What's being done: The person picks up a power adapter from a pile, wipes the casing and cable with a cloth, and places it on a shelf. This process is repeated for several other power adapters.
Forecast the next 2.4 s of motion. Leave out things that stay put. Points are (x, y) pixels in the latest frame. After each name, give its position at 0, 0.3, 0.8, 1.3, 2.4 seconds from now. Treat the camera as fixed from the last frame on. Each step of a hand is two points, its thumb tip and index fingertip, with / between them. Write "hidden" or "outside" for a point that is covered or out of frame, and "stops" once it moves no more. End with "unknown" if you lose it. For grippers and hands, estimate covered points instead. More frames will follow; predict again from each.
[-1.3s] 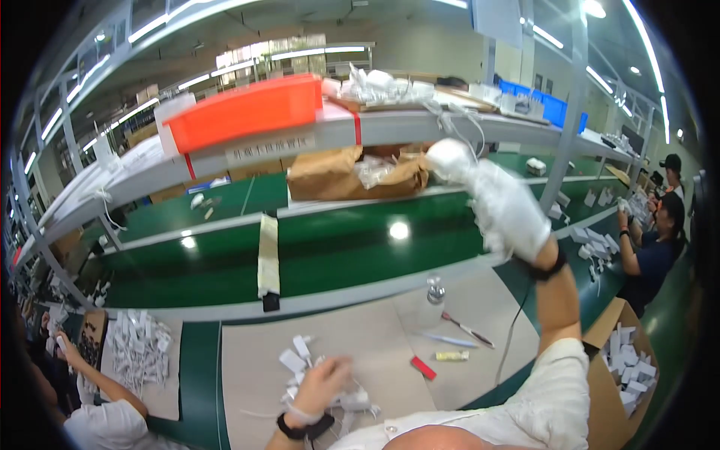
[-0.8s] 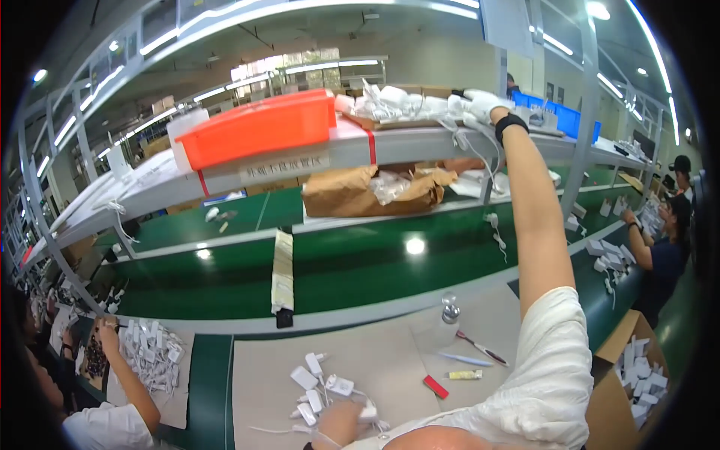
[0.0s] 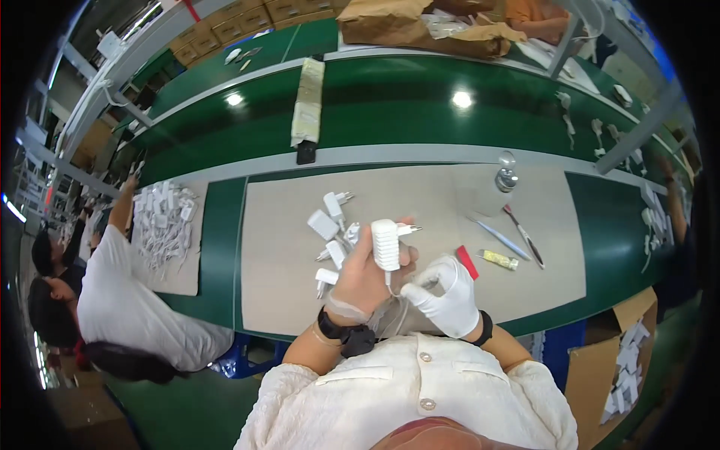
white power adapter with cable: (386, 243) (380, 249) (384, 247) (397, 256) (396, 259)
left hand: (378, 234)/(411, 219) (365, 234)/(397, 222) (389, 239)/(408, 238) (383, 243)/(394, 225) (383, 246)/(403, 232)
right hand: (405, 288)/(421, 281) (383, 284)/(400, 276) (386, 281)/(403, 277) (401, 282)/(412, 275) (413, 282)/(412, 280)

